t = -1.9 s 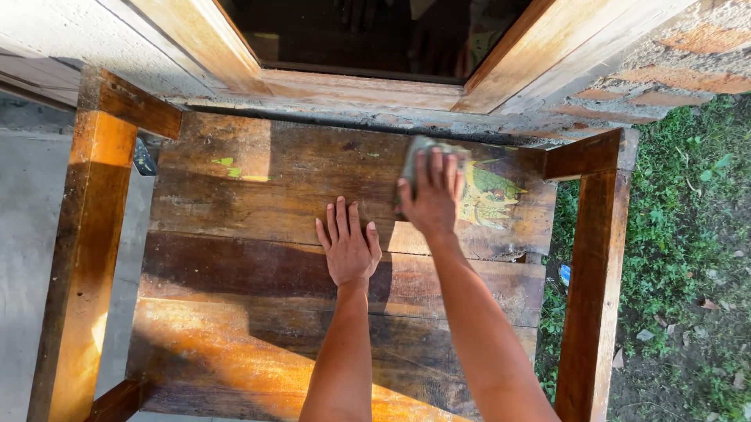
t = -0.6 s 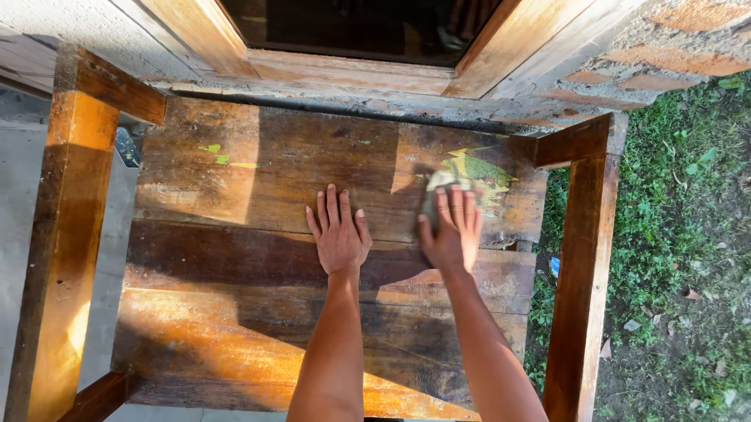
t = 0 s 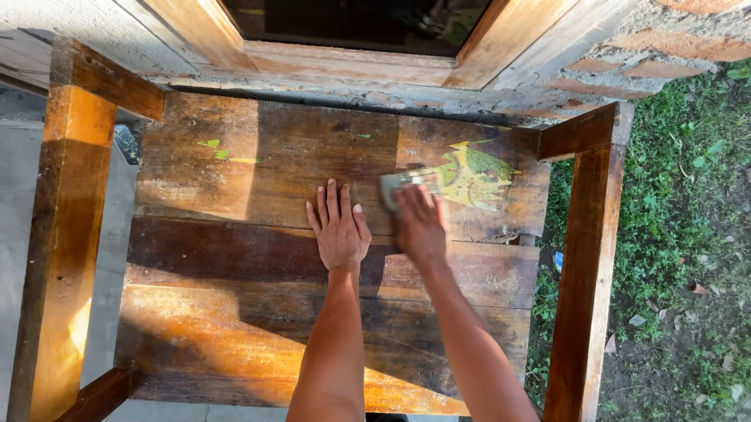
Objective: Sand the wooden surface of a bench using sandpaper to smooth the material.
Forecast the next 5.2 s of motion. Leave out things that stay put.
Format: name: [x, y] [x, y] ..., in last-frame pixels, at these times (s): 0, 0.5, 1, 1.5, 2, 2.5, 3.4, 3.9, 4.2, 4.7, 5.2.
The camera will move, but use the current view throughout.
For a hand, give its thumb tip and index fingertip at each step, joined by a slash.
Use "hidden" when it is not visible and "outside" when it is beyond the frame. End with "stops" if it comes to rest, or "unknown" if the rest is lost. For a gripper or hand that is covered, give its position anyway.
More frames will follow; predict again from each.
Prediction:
folded grey-green sandpaper: [410, 191] [378, 192] [393, 205] [447, 176] [399, 193] [523, 187] [495, 141] [523, 183] [538, 192] [425, 182] [367, 184]
left hand: [355, 206]/[343, 185] [355, 207]/[345, 184] [366, 208]/[347, 185] [363, 207]/[349, 185] [371, 211]/[359, 185] [372, 209]/[360, 186] [370, 206]/[359, 183] [369, 207]/[357, 184] [367, 206]/[357, 185] [371, 208]/[367, 199] [353, 204]/[344, 179]
right hand: [406, 215]/[402, 189] [399, 212]/[392, 191] [406, 230]/[394, 201] [452, 206]/[455, 178] [389, 225]/[392, 196] [505, 207]/[519, 194] [462, 159]/[479, 132] [489, 195]/[510, 175] [515, 208]/[532, 194] [404, 211]/[408, 187] [360, 228]/[355, 197]

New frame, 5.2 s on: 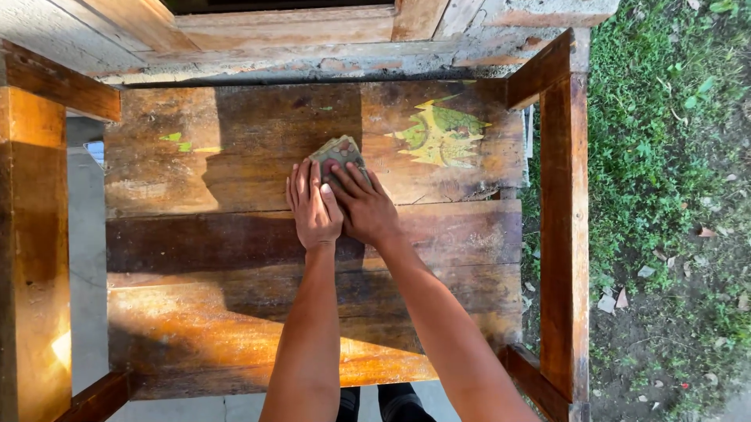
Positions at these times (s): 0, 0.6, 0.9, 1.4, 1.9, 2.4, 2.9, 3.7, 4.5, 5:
folded grey-green sandpaper: [338, 162] [515, 167] [378, 186] [502, 216] [404, 214] [402, 216] [399, 221] [471, 252] [488, 273] [473, 322]
left hand: [324, 184]/[313, 159] [327, 182]/[318, 159] [330, 182]/[320, 157] [332, 180]/[323, 155] [341, 185]/[335, 168] [368, 249]/[364, 222] [382, 308]/[368, 280] [384, 317]/[372, 290] [383, 315]/[371, 289] [382, 321]/[372, 293]
right hand: [337, 208]/[327, 177] [506, 176]/[520, 165] [370, 217]/[370, 195] [469, 228]/[490, 213] [379, 242]/[392, 215] [376, 243]/[391, 216] [375, 248]/[388, 220] [445, 268]/[461, 245] [457, 286]/[478, 264] [446, 341]/[464, 320]

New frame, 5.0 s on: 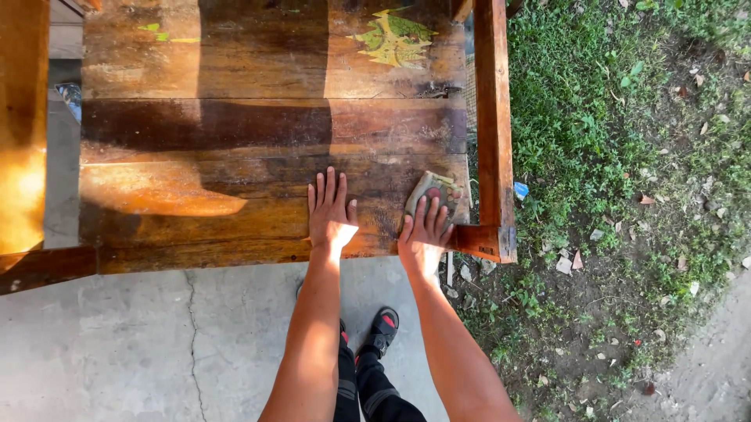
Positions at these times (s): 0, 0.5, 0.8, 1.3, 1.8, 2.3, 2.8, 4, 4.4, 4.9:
folded grey-green sandpaper: [433, 197] [357, 244] [361, 301] [373, 396] outside [365, 349] [388, 268] [508, 233] [510, 243] [499, 247]
left hand: [350, 199]/[339, 172] [328, 238]/[326, 226] [312, 289]/[355, 273] [353, 398]/[363, 372] outside [341, 322]/[350, 311] [330, 253]/[391, 254] [519, 257]/[486, 221] [523, 264]/[489, 227] [512, 271]/[485, 235]
right hand: [409, 217]/[425, 197] [371, 241]/[354, 244] [396, 317]/[380, 290] [399, 419]/[424, 362] outside [414, 358]/[385, 315] [369, 310]/[371, 280] [548, 268]/[540, 235] [551, 256]/[535, 232] [520, 270]/[519, 242]

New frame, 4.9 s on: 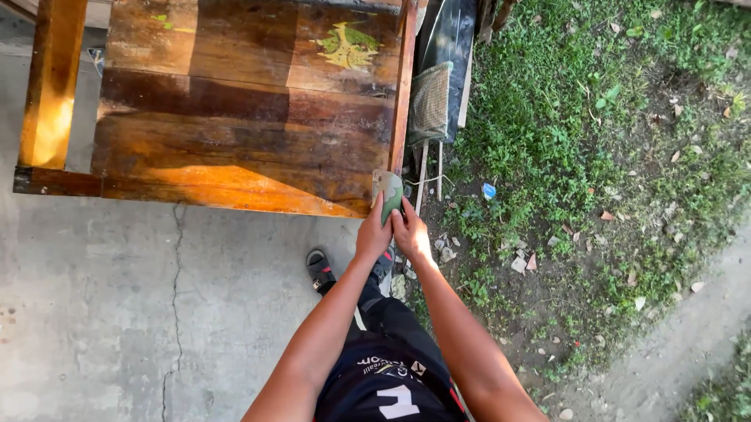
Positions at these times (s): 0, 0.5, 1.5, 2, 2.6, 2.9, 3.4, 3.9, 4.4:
folded grey-green sandpaper: [387, 195] [393, 196] [387, 190] [392, 182] [411, 192] [396, 172] [399, 142] [402, 142] [403, 150]
left hand: [395, 213]/[381, 187] [388, 204]/[383, 185] [387, 190]/[393, 187] [404, 205]/[400, 181] [372, 194]/[372, 182] [384, 183]/[385, 181] [382, 168]/[382, 161] stops
right hand: [394, 209]/[403, 195] [404, 197]/[422, 183] [402, 205]/[409, 194] [413, 201]/[426, 183] [407, 206]/[394, 212] [400, 173]/[390, 173] [394, 145]/[404, 139] [393, 144]/[407, 134] [398, 154]/[402, 147]

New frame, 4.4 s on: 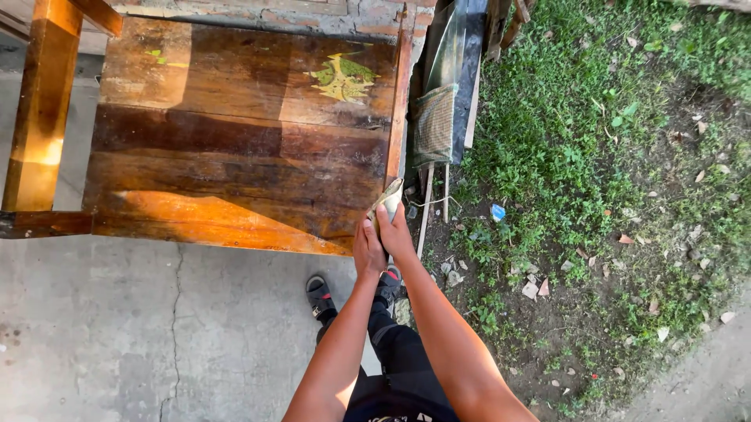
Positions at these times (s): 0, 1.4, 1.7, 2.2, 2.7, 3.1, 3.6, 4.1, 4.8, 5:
folded grey-green sandpaper: [387, 200] [389, 194] [387, 177] [386, 169] [385, 191] [385, 161] [390, 165] [399, 138] [404, 109] [404, 102]
left hand: [367, 221]/[369, 208] [361, 183]/[368, 179] [369, 190]/[375, 187] [376, 203]/[377, 190] [373, 207]/[378, 189] [375, 202]/[376, 187] [382, 187]/[383, 174] [394, 154]/[392, 150] [395, 128]/[394, 127] [402, 116]/[399, 113]
right hand: [381, 207]/[387, 196] [398, 190]/[381, 188] [390, 172]/[387, 168] [387, 164]/[396, 161] [387, 189]/[382, 183] [386, 157]/[386, 155] [391, 156]/[392, 154] [400, 131]/[402, 127] [405, 99]/[403, 101] [405, 93]/[404, 91]

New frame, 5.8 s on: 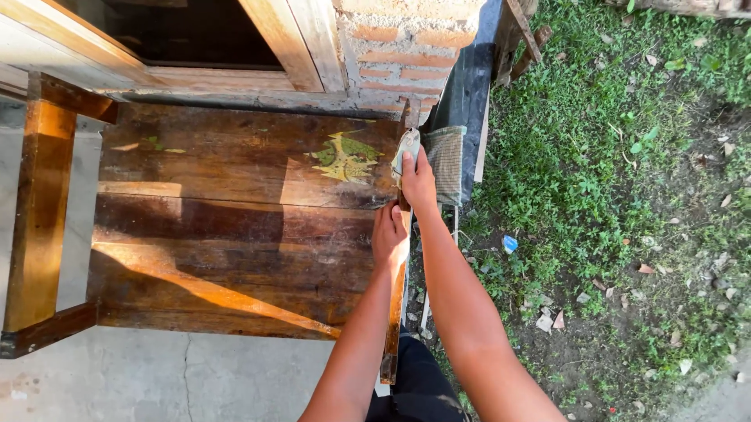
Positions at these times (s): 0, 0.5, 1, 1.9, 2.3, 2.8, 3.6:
folded grey-green sandpaper: [406, 155] [409, 190] [436, 254] [327, 348] outside stops
left hand: [396, 207]/[395, 200] [378, 206]/[398, 205] [371, 253]/[386, 245] [368, 340]/[363, 314] [385, 383]/[370, 355] [380, 387]/[365, 357] [377, 387]/[362, 355]
right hand: [407, 152]/[413, 141] [404, 193]/[429, 174] [411, 269]/[415, 237] [376, 379]/[376, 347] [404, 392]/[420, 358] [398, 407]/[414, 373] [395, 405]/[411, 369]

